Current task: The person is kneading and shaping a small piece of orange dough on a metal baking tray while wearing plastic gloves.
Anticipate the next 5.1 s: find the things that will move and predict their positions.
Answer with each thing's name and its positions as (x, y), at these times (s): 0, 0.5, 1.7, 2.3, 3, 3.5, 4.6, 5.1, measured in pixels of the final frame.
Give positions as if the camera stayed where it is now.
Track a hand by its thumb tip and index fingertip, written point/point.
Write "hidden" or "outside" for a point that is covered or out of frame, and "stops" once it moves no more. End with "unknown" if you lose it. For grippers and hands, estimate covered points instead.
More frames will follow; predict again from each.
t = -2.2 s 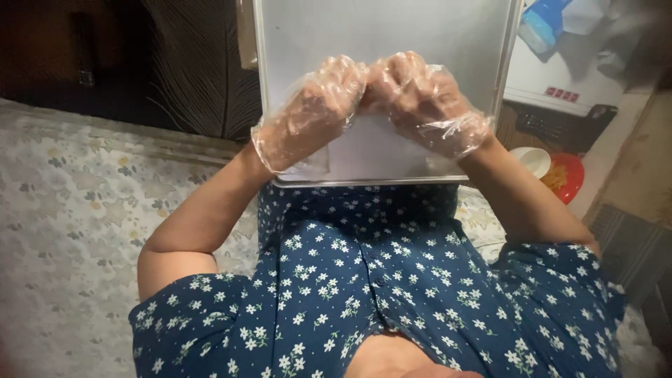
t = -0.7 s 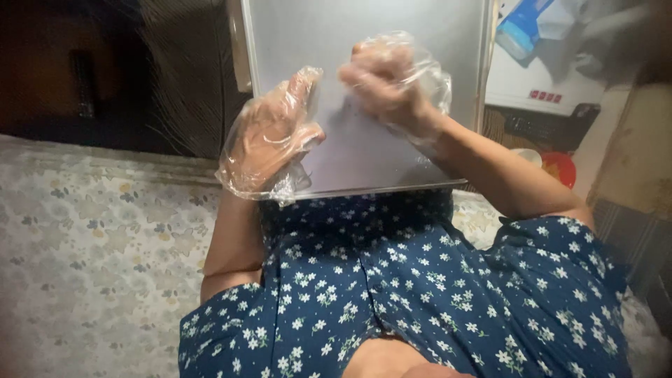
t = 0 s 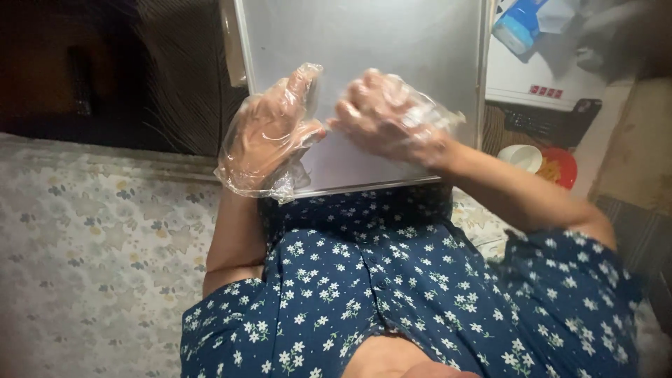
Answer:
orange dough: (363, 110) (357, 95) (361, 96) (372, 123) (362, 107) (372, 109) (367, 138) (362, 138)
left hand: (335, 122)/(307, 76) (322, 122)/(301, 67) (309, 91)/(310, 63) (316, 96)/(314, 72) (313, 96)/(313, 72) (302, 80)/(294, 56) (261, 61)/(254, 51) (241, 57)/(231, 80)
right hand: (333, 122)/(348, 115) (322, 88)/(350, 98) (320, 86)/(330, 91) (340, 133)/(352, 115) (382, 117)/(360, 130) (370, 127)/(363, 79) (346, 157)/(335, 125) (359, 153)/(350, 123)

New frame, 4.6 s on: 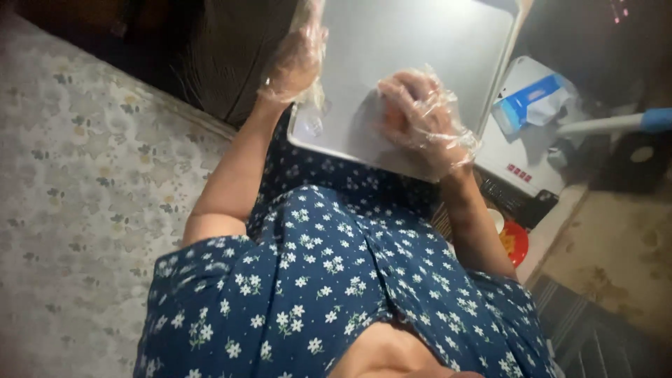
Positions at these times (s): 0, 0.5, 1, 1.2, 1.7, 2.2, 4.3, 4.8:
orange dough: (399, 110) (399, 100) (409, 65) (410, 54) (420, 47) hidden (457, 11) (457, 11)
metal baking tray: (404, 71) (403, 55) (391, 41) (392, 62) (408, 61) (406, 29) (427, 48) (427, 48)
left hand: (315, 35)/(313, 23) (304, 21)/(292, 35) (300, 5)/outside (300, 16)/outside (304, 38)/(298, 15) outside unknown
right hand: (379, 120)/(381, 82) (398, 107)/(399, 75) (395, 83)/(381, 45) (391, 65)/(383, 37) (398, 54)/(390, 28) outside (505, 13)/(521, 23) (519, 6)/(546, 2)

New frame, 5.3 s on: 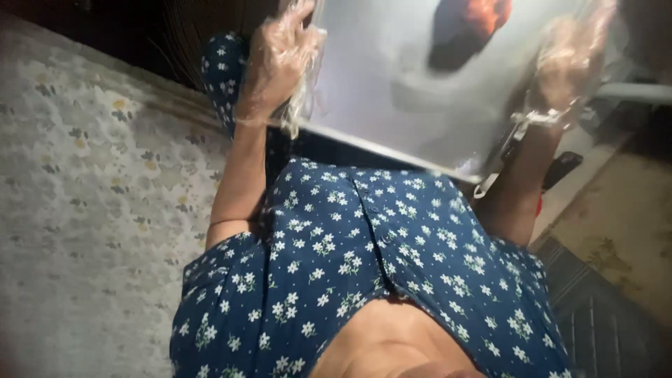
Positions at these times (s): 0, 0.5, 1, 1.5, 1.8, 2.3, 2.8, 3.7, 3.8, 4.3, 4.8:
orange dough: (485, 11) (485, 11) (441, 44) (403, 73) (402, 57) (416, 27) (418, 71) (421, 49) (422, 50) (391, 44) (407, 37)
metal baking tray: (430, 58) (398, 83) (396, 89) (400, 96) (406, 77) (414, 57) (406, 58) (409, 55) stops
left hand: (320, 33)/(321, 0) (293, 46)/(301, 57) (291, 47)/(298, 38) (291, 44)/(281, 44) (300, 28)/(310, 38) (306, 14)/(317, 17) (303, 15)/(308, 28) (305, 13)/(301, 32) (306, 11)/(295, 36) (306, 13)/(302, 40) (305, 15)/(293, 42)
right hand: (563, 18)/(601, 3) (516, 96)/(553, 54) unknown

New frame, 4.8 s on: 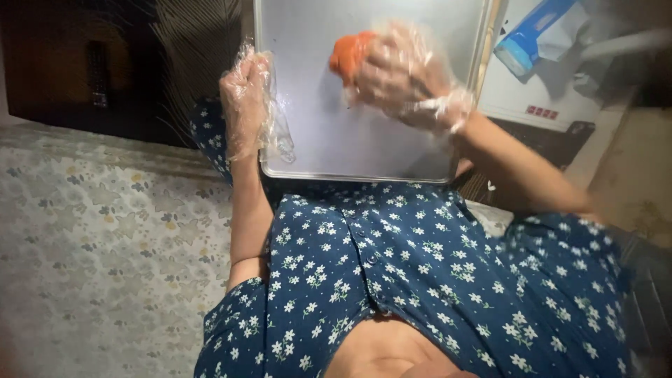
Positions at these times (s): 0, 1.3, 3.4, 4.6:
orange dough: (355, 59) (352, 78) (373, 73) (366, 83)
right hand: (353, 71)/(346, 53) (340, 93)/(352, 78) (348, 90)/(366, 78) (326, 123)/(331, 75)

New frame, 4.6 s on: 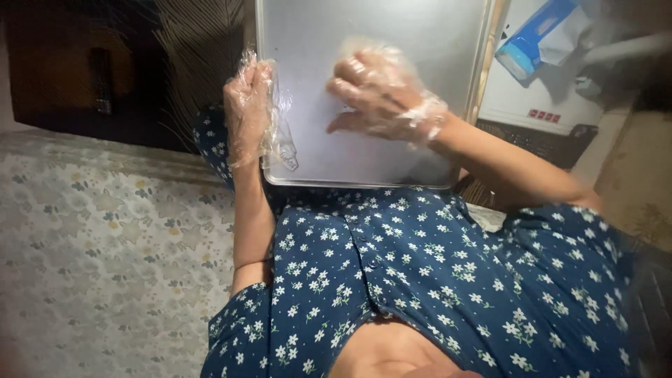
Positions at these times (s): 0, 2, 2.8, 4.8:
left hand: (266, 66)/(258, 94) (263, 69)/(268, 75) (263, 70)/(257, 54) (263, 71)/(254, 55)
right hand: (327, 132)/(331, 85) (352, 108)/(359, 104) (332, 105)/(347, 85) (352, 68)/(363, 77)

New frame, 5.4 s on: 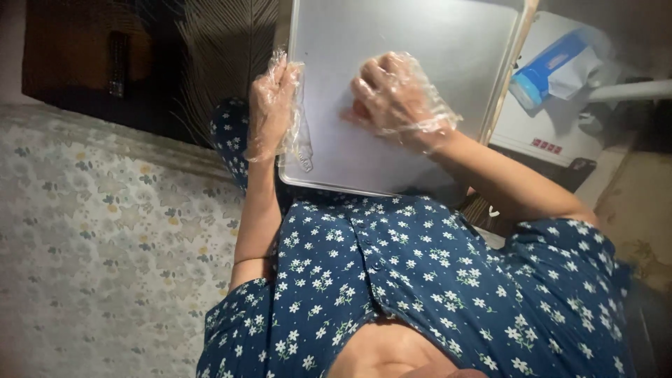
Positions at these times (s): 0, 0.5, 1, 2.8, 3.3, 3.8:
orange dough: (370, 105) (399, 78) (381, 104) (406, 90) (389, 112) (403, 83)
left hand: (292, 70)/(283, 54) (291, 71)/(288, 54) (292, 69)/(288, 51) (294, 66)/(292, 57) (292, 64)/(298, 70) (293, 63)/(297, 66)
right hand: (343, 116)/(361, 83) (372, 82)/(378, 87) (348, 126)/(367, 82) (421, 80)/(400, 83) (359, 106)/(378, 94) (376, 68)/(396, 91)

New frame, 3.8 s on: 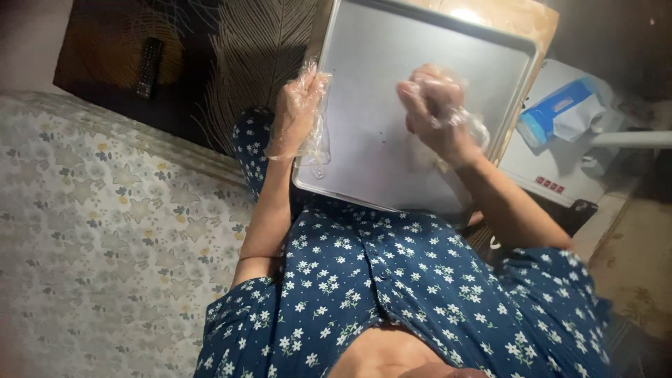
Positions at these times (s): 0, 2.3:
right hand: (399, 89)/(416, 111) (400, 105)/(403, 105)

